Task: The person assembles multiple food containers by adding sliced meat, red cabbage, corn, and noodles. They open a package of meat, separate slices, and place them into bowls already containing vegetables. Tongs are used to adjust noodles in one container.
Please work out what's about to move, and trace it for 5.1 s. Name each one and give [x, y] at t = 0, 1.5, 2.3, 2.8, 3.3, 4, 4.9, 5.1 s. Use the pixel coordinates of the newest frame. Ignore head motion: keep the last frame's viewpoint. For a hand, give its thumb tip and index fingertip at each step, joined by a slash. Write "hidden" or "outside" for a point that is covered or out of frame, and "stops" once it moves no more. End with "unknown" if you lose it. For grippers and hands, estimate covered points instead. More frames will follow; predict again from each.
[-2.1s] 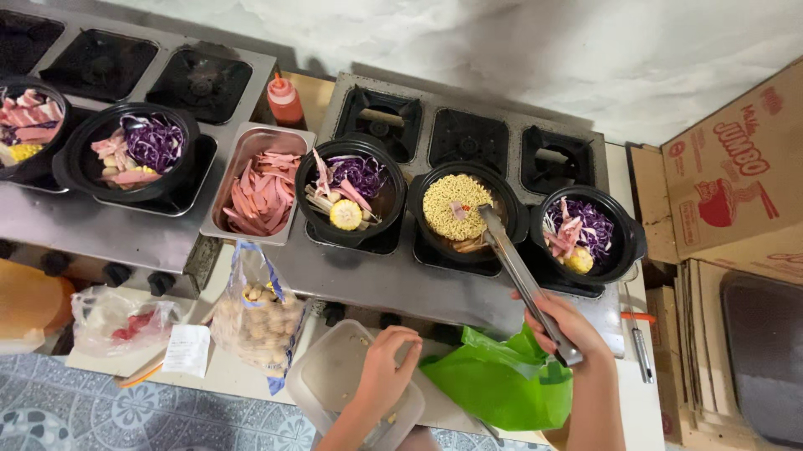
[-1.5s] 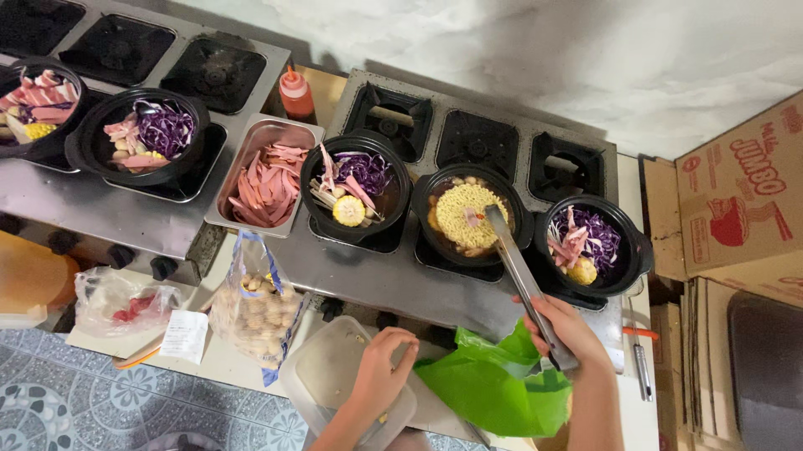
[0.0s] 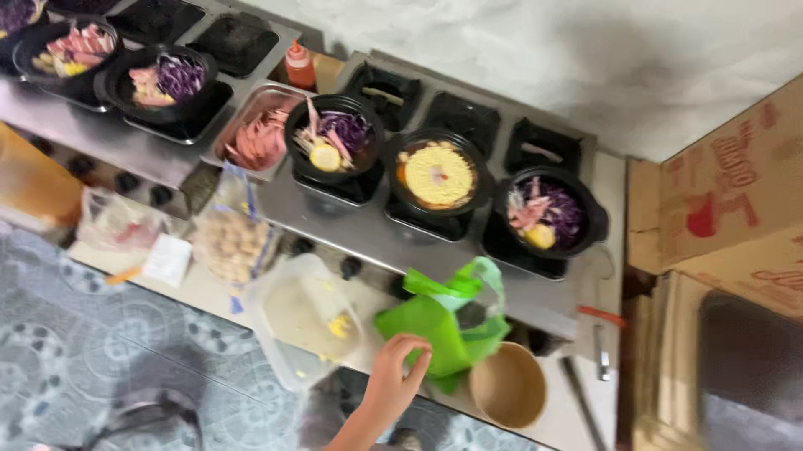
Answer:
metal tongs: [585, 403] [555, 375] stops
left hand: [428, 352]/[428, 346] [290, 335]/[260, 319] [278, 322]/[269, 308] [280, 313]/[272, 304] [263, 301]/[257, 297] [257, 324]/[226, 277] outside/[437, 410] outside
right hand: [590, 411]/[599, 401] [510, 348]/[520, 349] [308, 347]/[304, 327] [310, 338]/[314, 330] [297, 327]/[297, 307] [310, 317]/[337, 278] outside outside

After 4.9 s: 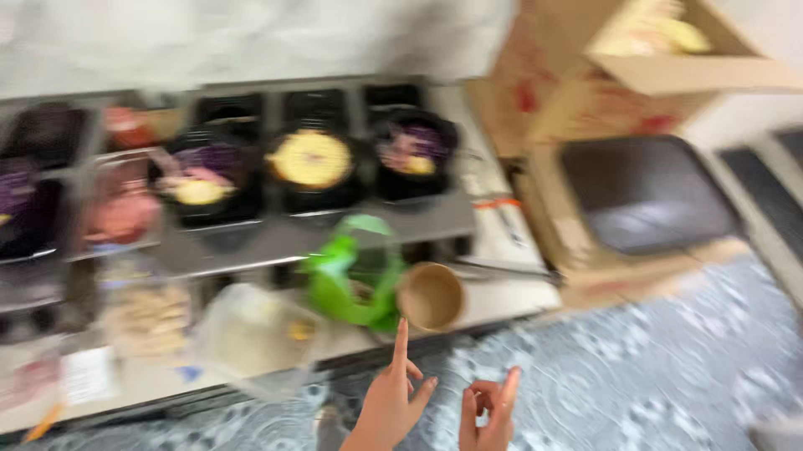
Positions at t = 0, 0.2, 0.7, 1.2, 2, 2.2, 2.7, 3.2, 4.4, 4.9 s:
left hand: [435, 389]/[396, 325] outside/[529, 378] outside outside outside outside outside outside outside outside
right hand: [470, 395]/[520, 373] outside/[627, 442] outside outside outside outside outside outside outside [20, 375]/[9, 370]

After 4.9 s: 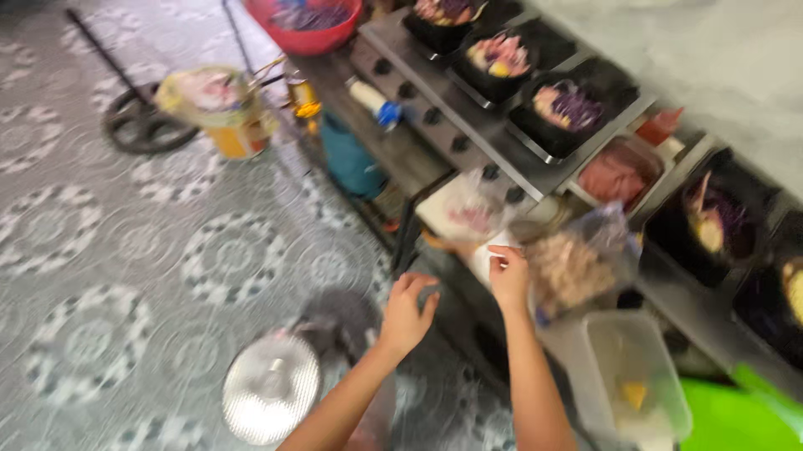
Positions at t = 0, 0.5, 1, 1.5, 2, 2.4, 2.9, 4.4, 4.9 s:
clear plastic bag of red meat: [469, 209] [452, 237] [453, 253] [461, 252] [470, 254] [505, 258] [564, 255] [675, 428] outside
portion of raw red meat: hidden hidden hidden hidden hidden hidden [624, 264] outside outside
left hand: [439, 289]/[434, 273] [448, 229]/[440, 221] [439, 243]/[445, 242] [462, 245]/[466, 248] [482, 251]/[486, 252] [498, 265]/[500, 250] [549, 249]/[569, 250] [662, 408]/[667, 402] outside
right hand: [490, 248]/[488, 239] [466, 240]/[464, 228] [475, 247]/[475, 243] [477, 250]/[478, 243] [484, 254]/[485, 248] [525, 243]/[526, 241] [613, 265]/[626, 264] outside outside

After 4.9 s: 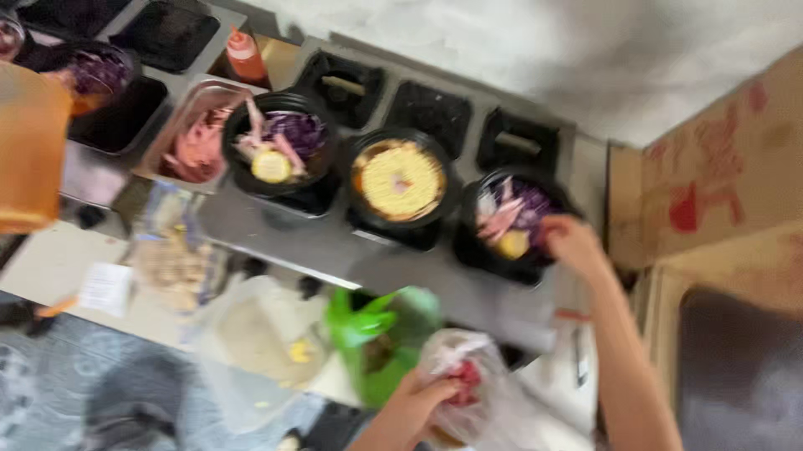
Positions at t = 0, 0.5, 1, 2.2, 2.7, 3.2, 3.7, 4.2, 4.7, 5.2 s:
clear plastic bag of red meat: [470, 386] [512, 366] [534, 393] [446, 381] [500, 418] [534, 426] [536, 423] [444, 424] outside [204, 374]
portion of raw red meat: [547, 234] [531, 242] stops
left hand: [451, 382]/[461, 363] [499, 372]/[499, 346] [528, 393]/[530, 362] [468, 427]/[432, 361] [503, 440]/[491, 386] [527, 429]/[518, 388] [530, 434]/[525, 382] outside/[454, 424] outside [193, 425]/[211, 360]
right hand: [555, 232]/[547, 222] [525, 376]/[513, 346] [539, 396]/[528, 366] [466, 397]/[445, 368] [499, 409]/[491, 401] [529, 403]/[524, 405] [537, 427]/[521, 400] [460, 446]/[437, 403] outside [224, 409]/[226, 370]

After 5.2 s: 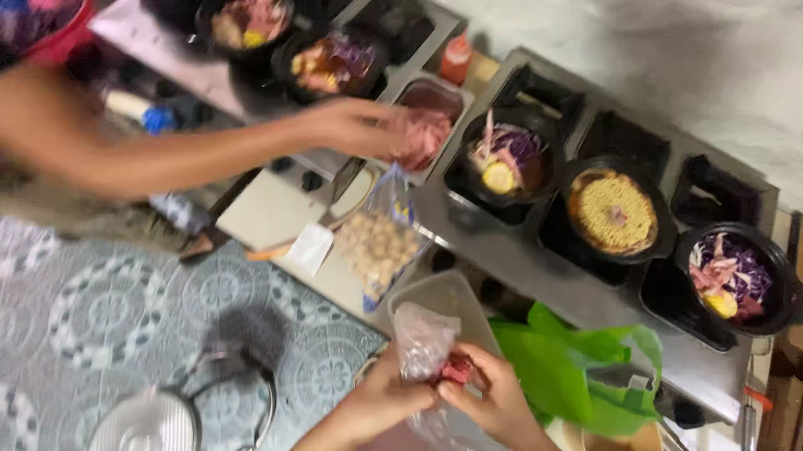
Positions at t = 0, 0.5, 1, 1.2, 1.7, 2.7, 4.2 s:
clear plastic bag of red meat: [430, 357] [460, 348] [467, 356] [464, 343] [439, 309] [421, 290] [317, 196]
portion of raw red meat: hidden hidden [495, 369] [501, 353] [582, 262] [536, 196] [536, 196]
portion of raw red meat: hidden hidden hidden hidden hidden [444, 291] [359, 103]
left hand: [432, 403]/[441, 346] [450, 389]/[482, 350] [457, 364]/[489, 351] [453, 340]/[484, 325] [420, 282]/[427, 271] [429, 289]/[438, 265] [315, 213]/[326, 199]
right hand: [443, 393]/[443, 358] [460, 385]/[456, 356] [483, 371]/[486, 352] [490, 357]/[490, 336] [589, 263]/[592, 250] [424, 299]/[431, 271] [362, 111]/[363, 102]

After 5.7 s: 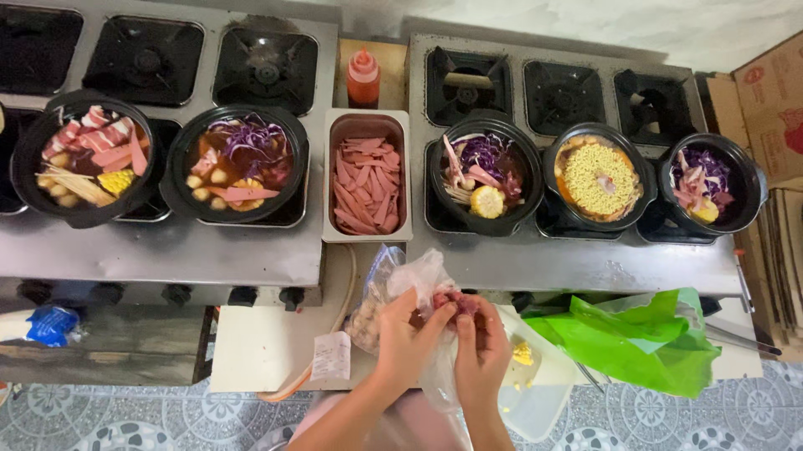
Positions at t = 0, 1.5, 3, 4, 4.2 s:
clear plastic bag of red meat: [429, 313] [278, 289] [288, 359] stops
portion of raw red meat: [454, 303] [323, 274] [469, 339] [487, 353] [483, 356]
left hand: [448, 308]/[444, 302] [291, 289]/[280, 289] [470, 352]/[469, 329] [497, 360]/[489, 353] [487, 360]/[483, 355]
right hand: [464, 318]/[463, 299] [303, 288]/[305, 265] [469, 359]/[474, 330] [484, 364]/[493, 348] [476, 365]/[490, 354]

